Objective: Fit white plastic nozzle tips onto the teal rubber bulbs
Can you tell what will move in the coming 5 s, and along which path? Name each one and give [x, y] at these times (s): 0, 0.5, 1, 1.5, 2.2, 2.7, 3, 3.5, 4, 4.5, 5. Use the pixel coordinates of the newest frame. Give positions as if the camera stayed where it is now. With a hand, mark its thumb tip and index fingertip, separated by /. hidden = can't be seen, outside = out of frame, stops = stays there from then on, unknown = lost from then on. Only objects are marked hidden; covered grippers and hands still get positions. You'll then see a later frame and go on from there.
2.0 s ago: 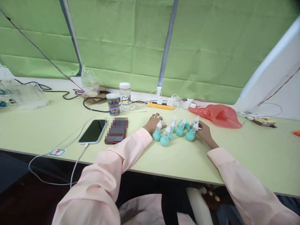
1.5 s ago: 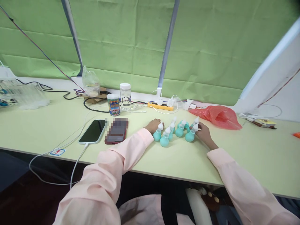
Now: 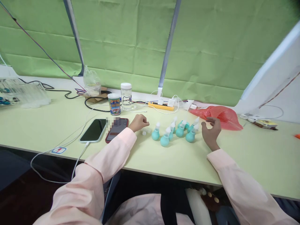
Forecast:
clear plastic nozzle collar: [144, 133] [144, 133] [144, 133] [147, 132] [152, 131] [154, 137] stops
left hand: [148, 123]/[146, 126] [155, 136]/[155, 132] [154, 123]/[154, 125] [148, 132]/[152, 129] [152, 130]/[150, 127] [156, 134]/[154, 133] [156, 135]/[155, 134] stops
right hand: [205, 123]/[208, 119] [156, 141]/[156, 133] [160, 139]/[158, 138] [160, 140]/[158, 140] [161, 139]/[158, 137] [158, 140]/[157, 138] stops

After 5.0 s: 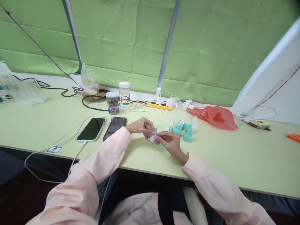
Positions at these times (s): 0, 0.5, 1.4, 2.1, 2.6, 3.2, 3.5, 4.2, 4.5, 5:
teal rubber bulb: [185, 126] [185, 126] [185, 126] [186, 125] [177, 134] [162, 148] [161, 149] [162, 146] [162, 145] [165, 145]
clear plastic nozzle collar: [152, 137] [153, 136] [154, 133] [154, 132] [154, 130] [155, 141] stops
left hand: [154, 134]/[155, 134] [154, 133]/[157, 133] [154, 134]/[158, 130] [155, 130]/[159, 127] [155, 132]/[156, 126] [159, 135]/[154, 134] [157, 136]/[154, 135] [154, 138]/[152, 138] [156, 137]/[153, 139] [140, 128]/[140, 125]
right hand: [156, 139]/[155, 136] [158, 138]/[156, 135] [210, 108]/[209, 107] [190, 122]/[187, 122] unknown

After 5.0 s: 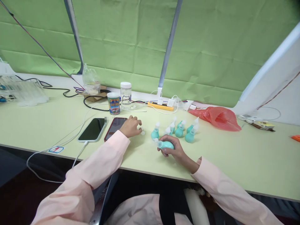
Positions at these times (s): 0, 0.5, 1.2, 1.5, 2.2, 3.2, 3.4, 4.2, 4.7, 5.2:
teal rubber bulb: [167, 146] [167, 147] [172, 146] [171, 148] [170, 148] [165, 144] [148, 122] [143, 122] stops
clear plastic nozzle collar: [158, 143] [157, 146] [158, 142] [157, 143] [158, 142] [156, 136] [142, 113] [144, 116] stops
clear plastic nozzle collar: [141, 130] [141, 130] [141, 130] [141, 130] [141, 130] [141, 130] [141, 130] [141, 130] [141, 134] [156, 151]
white plastic nozzle tip: hidden hidden [149, 140] [151, 140] [152, 139] [150, 131] [137, 107] [145, 112] stops
left hand: [141, 128]/[142, 125] [141, 133]/[147, 130] [149, 147]/[152, 140] [150, 148]/[152, 139] [152, 145]/[151, 141] [153, 136]/[155, 130] [143, 113]/[143, 110] [137, 124]/[137, 122] [141, 136]/[141, 133] [152, 151]/[151, 149]
right hand: [162, 149]/[162, 142] [161, 153]/[161, 145] [165, 149]/[165, 142] [165, 150]/[164, 142] [162, 150]/[163, 142] [158, 149]/[160, 137] [159, 151]/[162, 137] [159, 154]/[158, 145] [159, 153]/[157, 147] [156, 155]/[154, 151]

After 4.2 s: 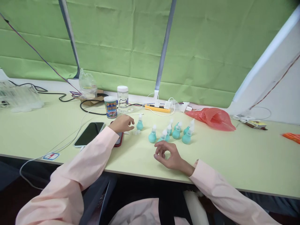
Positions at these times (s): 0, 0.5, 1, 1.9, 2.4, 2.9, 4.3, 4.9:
clear plastic nozzle collar: [137, 133] [138, 137] [153, 154] [155, 152] [157, 149] [157, 148] [158, 145] [158, 145]
left hand: [134, 127]/[134, 125] [139, 139]/[139, 136] [150, 154]/[149, 152] [139, 132]/[139, 134] [153, 149]/[154, 147] [155, 148]/[156, 146] [155, 149]/[159, 142] [155, 147]/[159, 140]
right hand: [156, 156]/[155, 148] [156, 156]/[155, 149] [153, 158]/[152, 154] [154, 155]/[154, 152] [156, 152]/[155, 150] [156, 150]/[154, 149] [157, 146]/[155, 143] [157, 147]/[156, 143]

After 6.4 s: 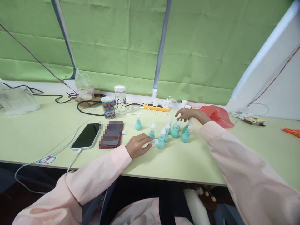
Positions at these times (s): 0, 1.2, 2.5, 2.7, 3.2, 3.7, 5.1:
teal rubber bulb: [176, 126] [162, 151] [167, 151] [167, 151] [167, 151] [167, 150] [163, 154]
clear plastic nozzle collar: [155, 142] [151, 137] [157, 147] [157, 148] [157, 149] [157, 145] hidden
left hand: [152, 144]/[155, 141] [149, 141]/[151, 135] [154, 149]/[154, 144] [154, 150]/[154, 145] [155, 152]/[155, 150] [153, 149]/[151, 152] [158, 149]/[154, 155]
right hand: [179, 120]/[176, 116] [165, 154]/[159, 148] [164, 152]/[162, 146] [164, 151]/[162, 146] [163, 153]/[160, 149] [162, 152]/[160, 151] [159, 163]/[157, 158]

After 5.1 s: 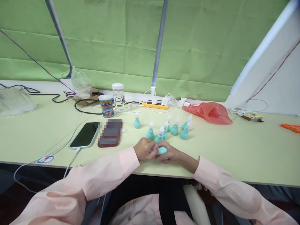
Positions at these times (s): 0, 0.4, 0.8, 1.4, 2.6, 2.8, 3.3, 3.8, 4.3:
white plastic nozzle tip: [123, 131] [123, 131] hidden hidden [148, 138] [147, 140] [148, 144] [147, 144] [149, 140]
left hand: [157, 146]/[153, 153] [157, 147]/[153, 153] [134, 128]/[134, 129] [128, 132]/[131, 134] [147, 138]/[145, 135] [146, 141]/[149, 138] [147, 145]/[147, 144] [147, 145]/[147, 143] [149, 136]/[151, 136]
right hand: [157, 160]/[156, 156] [158, 162]/[157, 155] [160, 157]/[155, 155] [161, 152]/[156, 153] [153, 148]/[156, 149] [154, 150]/[156, 149] [156, 150]/[155, 148] [154, 150]/[154, 149] [155, 148]/[155, 145]

